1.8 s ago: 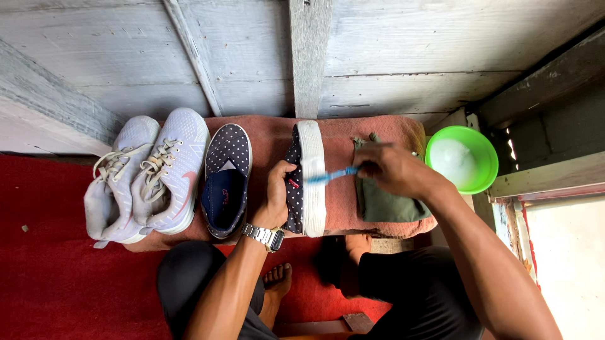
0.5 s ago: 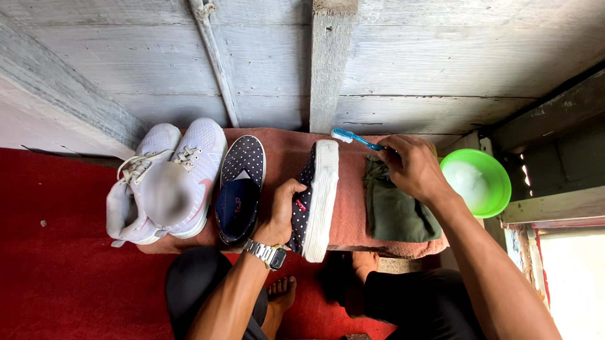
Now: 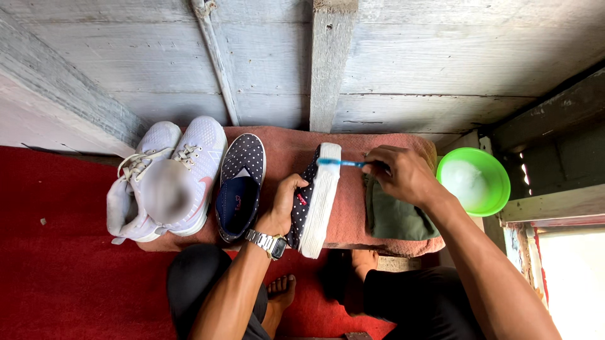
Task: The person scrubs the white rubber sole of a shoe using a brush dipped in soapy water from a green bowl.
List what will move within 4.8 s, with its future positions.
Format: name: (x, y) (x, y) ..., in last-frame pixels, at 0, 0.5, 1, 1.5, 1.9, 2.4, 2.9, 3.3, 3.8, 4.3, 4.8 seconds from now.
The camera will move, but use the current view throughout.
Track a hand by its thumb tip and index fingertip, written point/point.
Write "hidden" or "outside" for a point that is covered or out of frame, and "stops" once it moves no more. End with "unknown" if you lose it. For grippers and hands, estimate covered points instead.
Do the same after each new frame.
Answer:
blue toothbrush: (362, 164) (368, 158) (361, 171) (361, 178) (368, 163) (366, 167) (366, 173) (367, 169) (377, 148) (369, 153) (368, 162)
left hand: (308, 182)/(308, 189) (308, 182)/(306, 188) (307, 180)/(306, 187) (303, 180)/(305, 185) (308, 183)/(310, 190) (311, 185)/(309, 192) (304, 181)/(297, 198) (286, 185)/(291, 173) (297, 180)/(302, 174) (300, 178)/(301, 178) (298, 180)/(300, 179)
right hand: (370, 164)/(367, 163) (372, 160)/(369, 162) (365, 170)/(365, 172) (369, 178)/(366, 179) (375, 163)/(374, 167) (368, 174)/(368, 176) (368, 171)/(368, 174) (369, 170)/(367, 175) (381, 150)/(378, 157) (375, 152)/(370, 157) (367, 160)/(365, 162)

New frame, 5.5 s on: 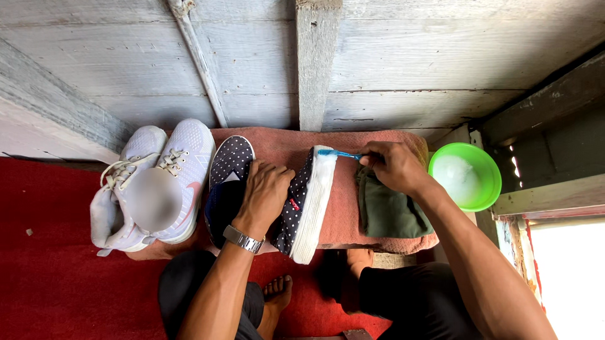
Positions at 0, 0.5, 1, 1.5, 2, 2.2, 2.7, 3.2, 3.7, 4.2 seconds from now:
blue toothbrush: (361, 158) (357, 167) (354, 173) (361, 160) (354, 175) (358, 170) (363, 160) (350, 180) (362, 162) (351, 174)
right hand: (364, 155)/(361, 156) (356, 171)/(356, 171) (358, 170)/(357, 171) (365, 161)/(363, 156) (357, 173)/(350, 170) (360, 167)/(357, 165) (364, 169)/(360, 165) (356, 178)/(353, 177) (362, 161)/(361, 158) (352, 174)/(352, 172)

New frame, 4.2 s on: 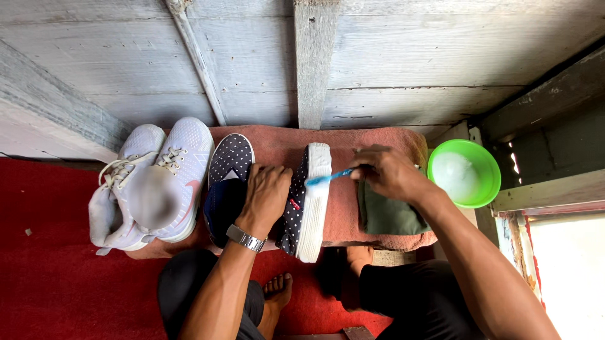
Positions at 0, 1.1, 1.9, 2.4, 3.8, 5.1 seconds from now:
blue toothbrush: (350, 171) (354, 167) (357, 165) (370, 149) (368, 218) (353, 157)
right hand: (351, 171)/(351, 169) (355, 167)/(353, 164) (354, 167)/(352, 169) (377, 149)/(379, 156) (366, 209)/(367, 210) (347, 151)/(352, 161)

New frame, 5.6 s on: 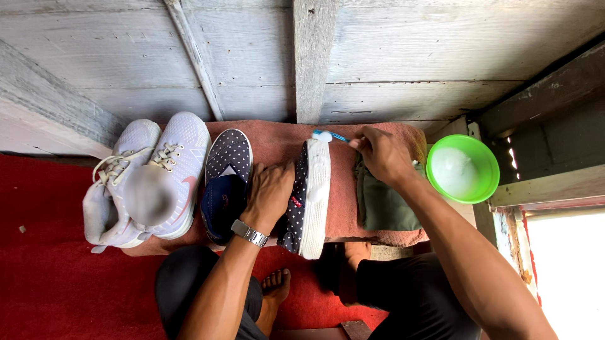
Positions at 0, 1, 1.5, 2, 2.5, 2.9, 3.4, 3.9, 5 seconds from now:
navy polka-dot slip-on shoe: (306, 198) (307, 199) (308, 199) (307, 199) (307, 199) (307, 198) (307, 199) (307, 199) (304, 185)
blue toothbrush: (354, 144) (360, 150) (364, 164) (353, 149) (352, 158) (354, 152) (350, 162) (350, 162) (354, 150)
left hand: (285, 182)/(292, 169) (286, 183)/(292, 172) (286, 183)/(292, 170) (285, 183)/(292, 170) (286, 182)/(292, 168) (286, 182)/(292, 164) (285, 182)/(291, 166) (285, 181)/(291, 165) (290, 163)/(294, 173)
right hand: (355, 138)/(358, 139) (367, 144)/(367, 153) (374, 167)/(382, 179) (357, 145)/(357, 150) (348, 157)/(351, 162) (352, 148)/(354, 151) (347, 166)/(351, 169) (349, 159)/(353, 158) (356, 148)/(357, 164)

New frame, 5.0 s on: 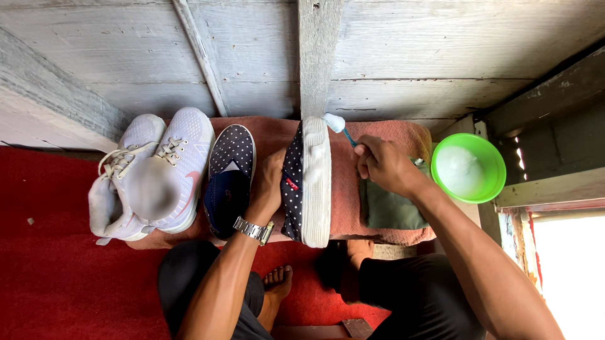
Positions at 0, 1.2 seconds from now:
right hand: (359, 146)/(360, 162) (358, 139)/(363, 143)

